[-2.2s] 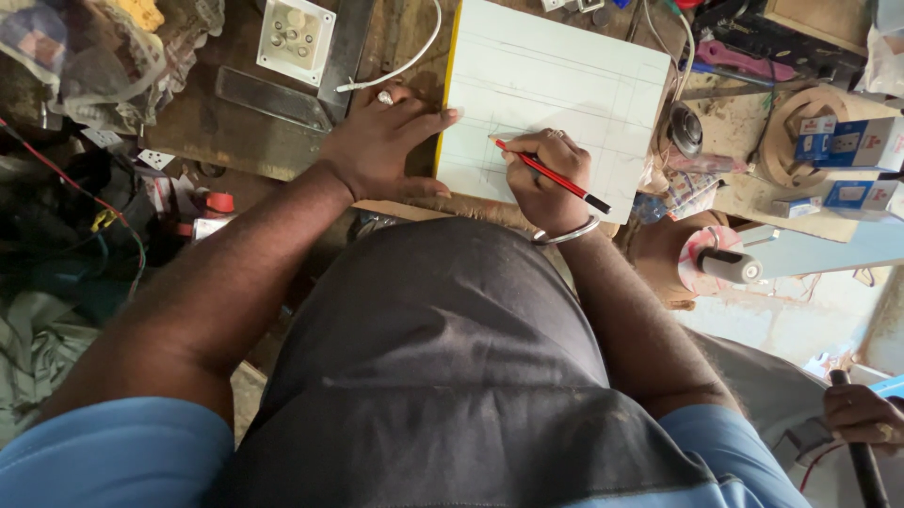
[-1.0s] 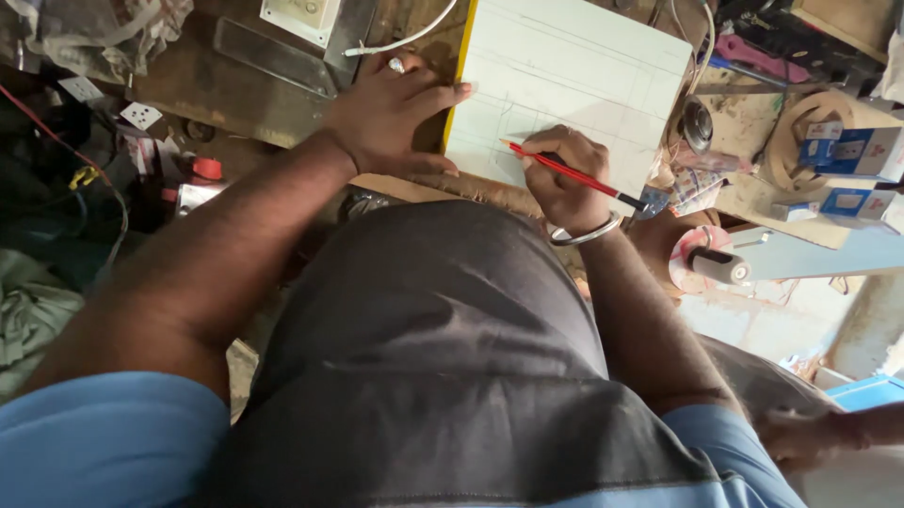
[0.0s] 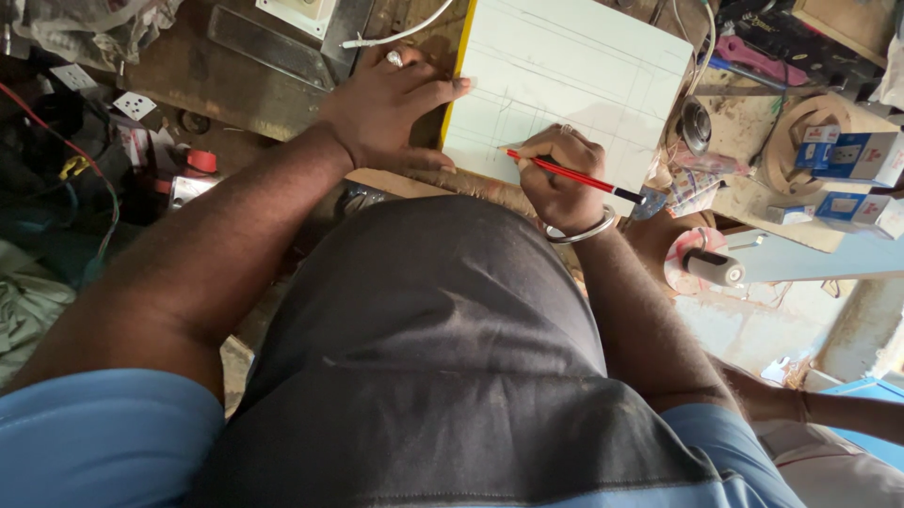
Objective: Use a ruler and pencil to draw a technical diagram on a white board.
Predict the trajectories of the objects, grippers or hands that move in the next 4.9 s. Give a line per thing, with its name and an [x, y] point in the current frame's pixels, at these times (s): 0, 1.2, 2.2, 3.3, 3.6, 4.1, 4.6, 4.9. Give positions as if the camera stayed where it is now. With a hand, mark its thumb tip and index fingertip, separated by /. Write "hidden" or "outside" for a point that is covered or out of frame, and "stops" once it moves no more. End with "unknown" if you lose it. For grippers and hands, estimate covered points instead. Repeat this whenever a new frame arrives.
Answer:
red pencil: [572, 174] [571, 173] [563, 170] [571, 173] [564, 169] [569, 172] [622, 173] [596, 192]
right hand: [526, 158]/[524, 157] [528, 158]/[527, 156] [525, 149]/[523, 144] [528, 155]/[525, 154] [523, 152]/[521, 144] [527, 155]/[525, 152] [581, 153]/[579, 147] [549, 170]/[550, 164]

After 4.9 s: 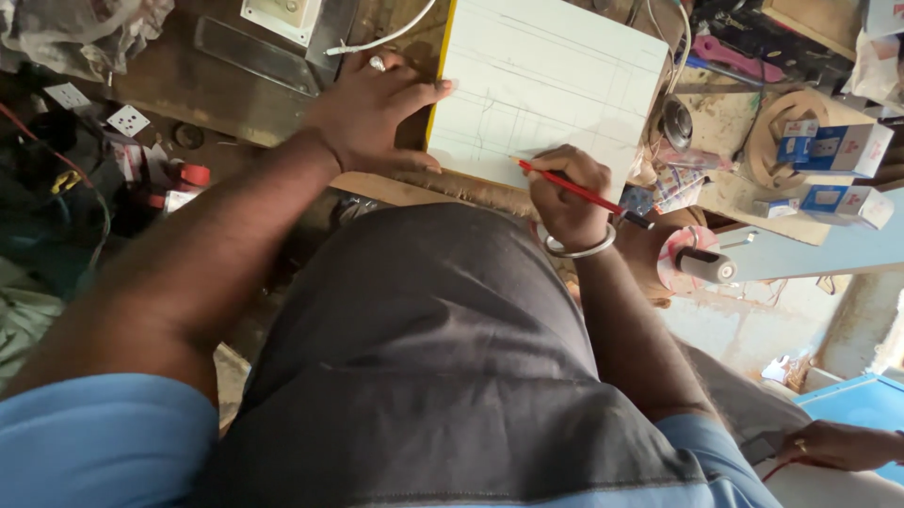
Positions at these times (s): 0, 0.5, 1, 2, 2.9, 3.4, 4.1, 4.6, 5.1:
red pencil: [582, 192] [571, 191] [572, 194] [569, 194] [569, 196] [566, 194] [602, 146] [598, 152] [595, 151]
right hand: [535, 171]/[536, 165] [529, 171]/[531, 165] [530, 172]/[531, 165] [537, 164]/[536, 160] [530, 170]/[531, 165] [536, 164]/[537, 162] [553, 129]/[555, 127] stops

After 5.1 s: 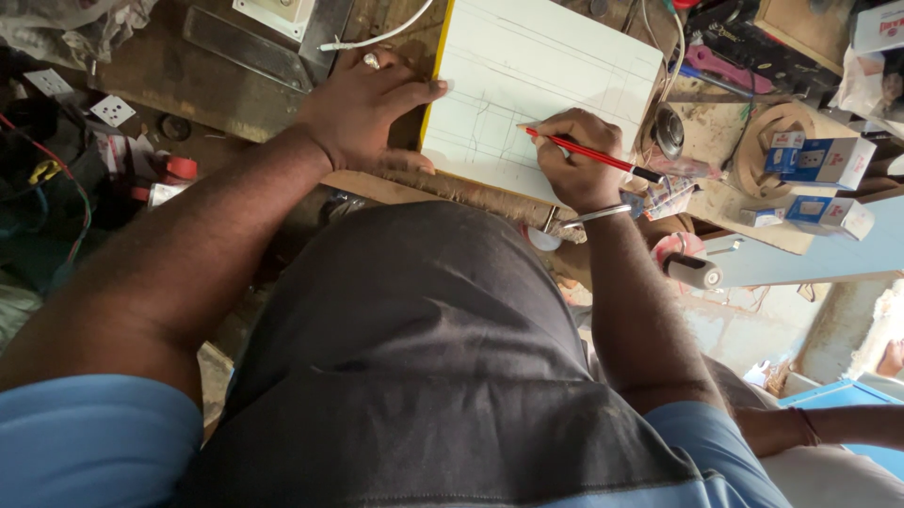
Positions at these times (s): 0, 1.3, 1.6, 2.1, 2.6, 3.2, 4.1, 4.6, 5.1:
red pencil: [589, 152] [581, 148] [580, 148] [584, 150] [591, 151] [581, 149] [620, 137] [623, 248] [616, 230]
white board with yellow edge: [538, 97] [538, 97] [538, 97] [538, 97] [538, 97] [538, 97] [538, 97] [549, 95] [537, 116]
left hand: [425, 178]/[441, 85] [426, 177]/[441, 85] [425, 179]/[440, 87] [425, 177]/[440, 86] [423, 177]/[439, 85] [423, 178]/[439, 86] [420, 170]/[438, 83] [460, 83]/[461, 10] [489, 71]/[467, 1]
right hand: [544, 134]/[545, 131] [539, 127]/[543, 125] [537, 127]/[542, 124] [537, 132]/[536, 130] [541, 136]/[543, 134] [535, 129]/[541, 126] [577, 118]/[571, 112] [616, 210]/[631, 195] [600, 203]/[623, 185]

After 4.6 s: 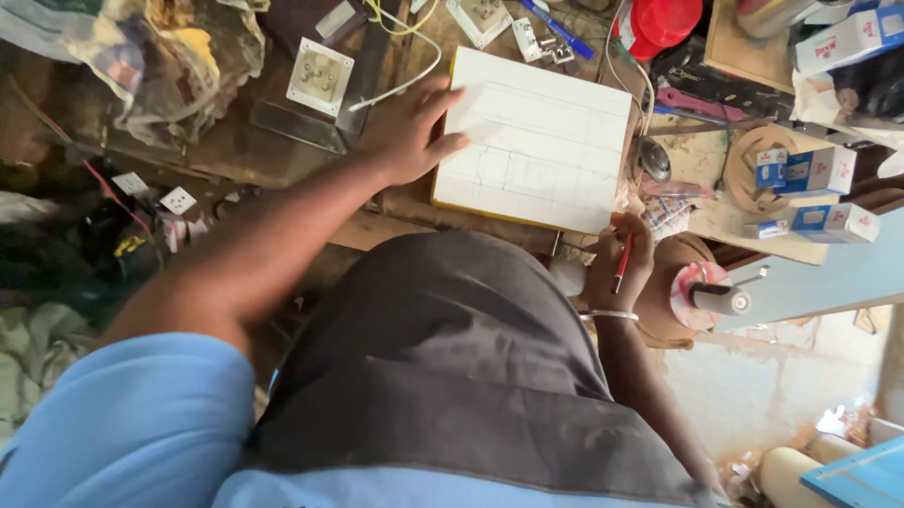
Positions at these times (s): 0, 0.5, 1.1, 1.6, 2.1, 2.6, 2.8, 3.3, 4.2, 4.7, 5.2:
red pencil: [623, 262] [615, 248] [571, 184] [553, 233] [560, 222] [562, 223] [566, 218] [562, 221] [548, 242] [557, 235] [561, 228]
white board with yellow edge: [535, 141] [528, 159] [485, 142] [496, 133] [500, 126] stops
metal try square ruler: [347, 120] [347, 120] [347, 120] [347, 120] [351, 116] [366, 153] [356, 141] [354, 155] stops
left hand: [463, 141]/[458, 89] [485, 129]/[463, 82] [402, 223]/[387, 182] [322, 159]/[313, 126] [333, 149]/[322, 117] [361, 219]/[359, 173] [353, 203]/[352, 164] [206, 101]/[188, 58] outside unknown
right hand: [610, 230]/[622, 215] [596, 226]/[615, 209] [547, 169]/[570, 140] [522, 247]/[551, 194] [531, 232]/[557, 184] [535, 222]/[558, 178] [536, 222]/[562, 179] [537, 227]/[561, 183] [520, 248]/[545, 204] [530, 241]/[552, 199] [532, 239]/[555, 193]

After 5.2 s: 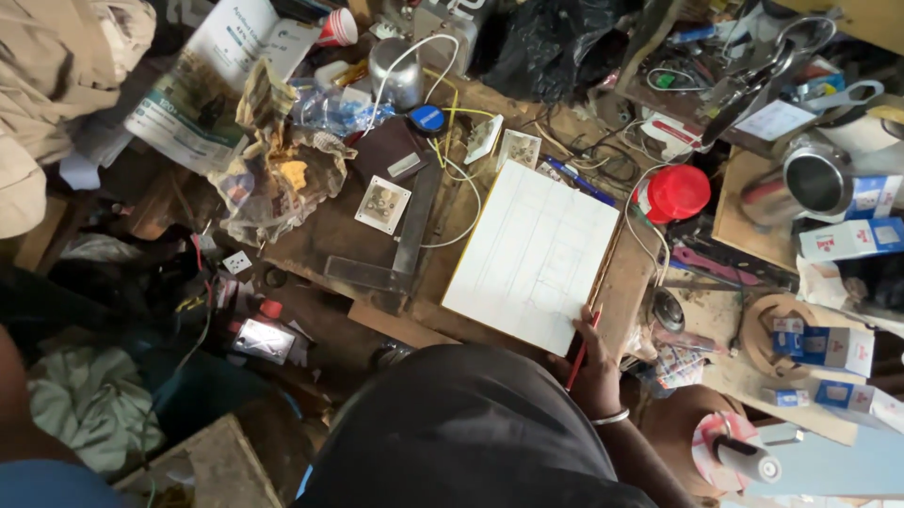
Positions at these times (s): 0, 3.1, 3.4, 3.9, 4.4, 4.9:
red pencil: [581, 356] [612, 352] [614, 359] [606, 372] [586, 372] [579, 365]
metal try square ruler: [407, 254] [407, 254] [407, 254] [407, 254] [412, 256] [489, 294]
beige cloth: [49, 82] outside outside hidden hidden hidden
left hand: [56, 373]/[46, 357] outside outside [393, 336]/[388, 293] [393, 293]/[390, 263] [465, 359]/[469, 310]
right hand: [551, 360]/[578, 322] [594, 366]/[600, 326] [591, 364]/[603, 327] [585, 364]/[601, 330] [567, 366]/[587, 335] [561, 357]/[582, 330]

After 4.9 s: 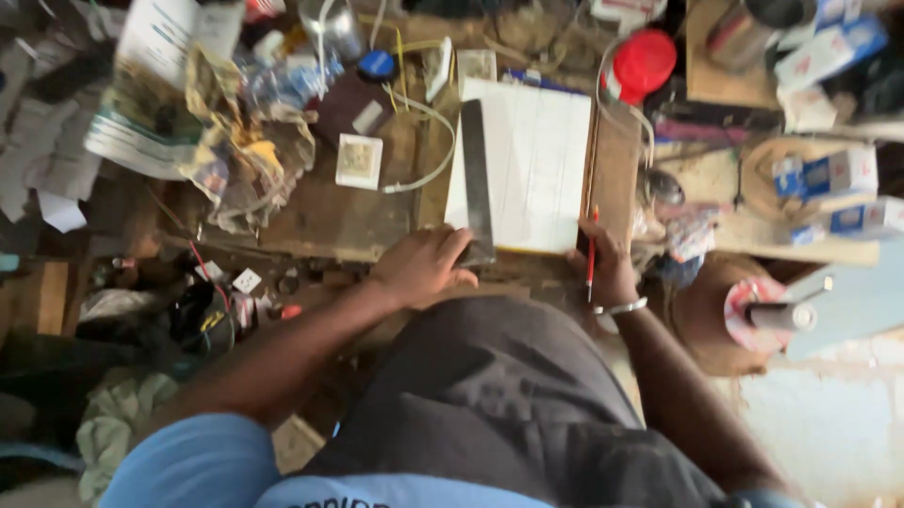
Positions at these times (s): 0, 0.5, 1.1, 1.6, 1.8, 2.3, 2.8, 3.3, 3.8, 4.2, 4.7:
red pencil: [590, 257] [594, 255] [594, 254] [602, 252] [600, 252] [594, 254] [612, 233] [592, 225] [592, 219] [613, 234] [585, 246]
metal try square ruler: [477, 214] [525, 221] [539, 222] stops
left hand: [474, 281]/[464, 236] [492, 251]/[519, 235] [511, 263]/[539, 238] [511, 255]/[538, 237] [515, 249]/[537, 235] [513, 252]/[536, 237] [513, 249]/[535, 237] [509, 254]/[534, 235] stops
right hand: [571, 256]/[583, 224] [570, 253]/[584, 222] [571, 254]/[583, 222] [587, 238]/[581, 224] [579, 239]/[575, 234] [575, 242]/[573, 232] [590, 224]/[582, 217] [573, 216]/[572, 208] [572, 208]/[568, 202] [590, 212]/[591, 201] [568, 244]/[576, 221]

